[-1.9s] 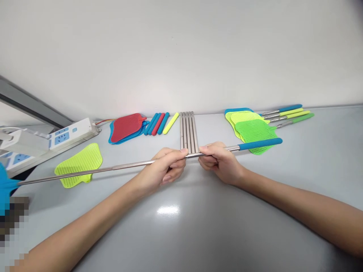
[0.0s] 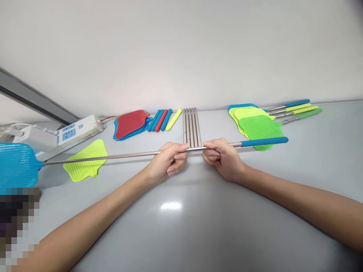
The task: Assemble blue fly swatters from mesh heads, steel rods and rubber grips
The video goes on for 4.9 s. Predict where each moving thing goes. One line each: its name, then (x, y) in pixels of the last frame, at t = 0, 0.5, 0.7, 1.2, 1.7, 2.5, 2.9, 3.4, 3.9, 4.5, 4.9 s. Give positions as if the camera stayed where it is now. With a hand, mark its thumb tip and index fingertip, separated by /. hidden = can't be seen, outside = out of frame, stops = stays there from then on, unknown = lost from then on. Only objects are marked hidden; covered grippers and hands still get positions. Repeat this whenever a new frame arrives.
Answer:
blue fly swatter with telescopic steel rod and blue grip: (149, 153) (150, 151) (151, 154) (151, 156) (147, 159) (146, 161) (149, 157) (153, 152) (160, 154) stops
left hand: (188, 145)/(173, 159) (182, 143)/(166, 157) (182, 144)/(168, 161) (188, 146)/(175, 164) (195, 149)/(182, 173) (193, 150)/(180, 167) (194, 148)/(177, 164) (189, 145)/(171, 159) (190, 145)/(177, 162) (190, 143)/(179, 163) (198, 144)/(186, 167)
right hand: (204, 143)/(221, 153) (206, 141)/(223, 150) (206, 141)/(223, 152) (205, 139)/(220, 155) (196, 149)/(208, 168) (197, 149)/(214, 159) (201, 147)/(219, 157) (204, 144)/(221, 154) (204, 143)/(219, 154) (203, 142)/(216, 157) (196, 146)/(209, 165)

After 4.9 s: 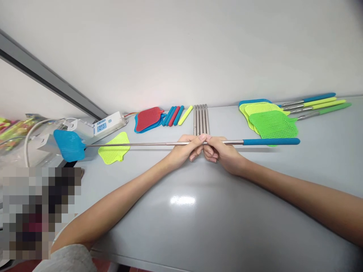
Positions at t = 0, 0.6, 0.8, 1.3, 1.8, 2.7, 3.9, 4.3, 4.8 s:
blue fly swatter with telescopic steel rod and blue grip: (174, 144) (167, 140) (163, 140) (167, 143) (171, 144) (173, 145) (167, 147) stops
left hand: (205, 136)/(194, 156) (198, 134)/(183, 146) (198, 135)/(182, 146) (198, 138)/(182, 149) (201, 140)/(184, 151) (200, 141)/(184, 153) (230, 144)/(218, 158) (230, 139)/(228, 161) (225, 137)/(222, 158)
right hand: (204, 137)/(215, 155) (211, 133)/(226, 144) (212, 134)/(227, 144) (215, 136)/(234, 145) (223, 139)/(244, 148) (232, 137)/(253, 149) (236, 135)/(245, 157) (231, 139)/(240, 159) (229, 139)/(246, 157)

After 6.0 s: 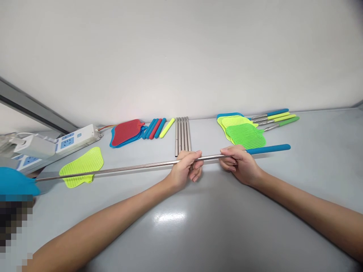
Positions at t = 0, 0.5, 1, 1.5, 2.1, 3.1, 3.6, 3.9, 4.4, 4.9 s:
blue fly swatter with telescopic steel rod and blue grip: (147, 165) (151, 165) (151, 163) (149, 162) (146, 160) (138, 164) (139, 169) (140, 170) (154, 173) (163, 171)
left hand: (202, 152)/(193, 170) (200, 151)/(190, 169) (195, 150)/(185, 166) (193, 147)/(184, 163) (193, 144)/(182, 165) (197, 152)/(195, 171) (199, 153)/(188, 167) (201, 153)/(190, 170) (197, 154)/(190, 173) (211, 156)/(204, 176)
right hand: (220, 152)/(239, 161) (227, 149)/(246, 157) (233, 145)/(251, 153) (240, 139)/(258, 146) (239, 138)/(252, 153) (214, 151)/(228, 169) (222, 149)/(240, 157) (224, 150)/(241, 159) (232, 138)/(242, 156) (213, 158)/(212, 160)

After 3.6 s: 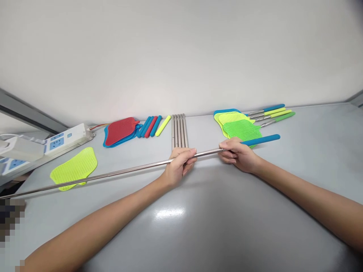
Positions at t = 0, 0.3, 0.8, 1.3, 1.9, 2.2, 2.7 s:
blue fly swatter with telescopic steel rod and blue grip: (133, 169) (134, 170) (150, 172) (159, 171) (165, 161) (190, 161) (196, 161)
left hand: (195, 150)/(184, 165) (197, 151)/(187, 168) (194, 151)/(187, 171) (208, 153)/(201, 174) (175, 143)/(186, 161) (196, 150)/(197, 170) (203, 151)/(200, 170)
right hand: (218, 146)/(237, 154) (221, 147)/(238, 155) (228, 135)/(238, 152) (210, 156)/(208, 157) (233, 138)/(228, 146) (209, 156)/(203, 162) (216, 150)/(208, 159)

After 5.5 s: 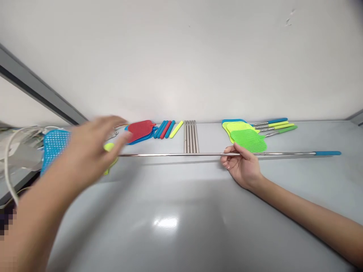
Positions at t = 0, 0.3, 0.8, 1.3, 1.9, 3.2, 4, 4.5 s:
blue fly swatter with telescopic steel rod and blue grip: (200, 154) (225, 154) (234, 152) (242, 156) (243, 164) (245, 156) (248, 158) (250, 154)
left hand: (142, 148)/(144, 134) (167, 163)/(164, 166) (181, 160)/(176, 162) (185, 164)/(183, 168) (192, 171)/(188, 176) (180, 160)/(179, 162) (186, 164)/(185, 166) (189, 164)/(188, 164)
right hand: (235, 144)/(228, 152) (246, 140)/(241, 150) (210, 146)/(203, 154) (211, 149)/(211, 173) (206, 158)/(206, 184) (221, 147)/(222, 169) (216, 149)/(212, 172) (220, 147)/(227, 167)

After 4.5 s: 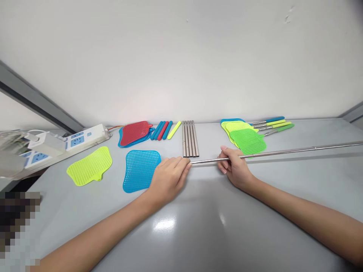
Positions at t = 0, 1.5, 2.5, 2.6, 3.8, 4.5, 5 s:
blue fly swatter with telescopic steel rod and blue grip: (253, 155) (250, 162) (254, 160) (258, 160) (258, 160) (259, 161) (266, 160)
left hand: (190, 167)/(189, 167) (188, 168)/(181, 176) (191, 167)/(189, 168) (185, 160)/(186, 152) (171, 152)/(168, 144) (177, 160)/(171, 147) (183, 166)/(178, 149)
right hand: (221, 148)/(229, 168) (215, 157)/(217, 179) (215, 153)/(219, 174) (217, 151)/(223, 171) (215, 150)/(218, 173) (215, 151)/(220, 175) (213, 152)/(217, 176)

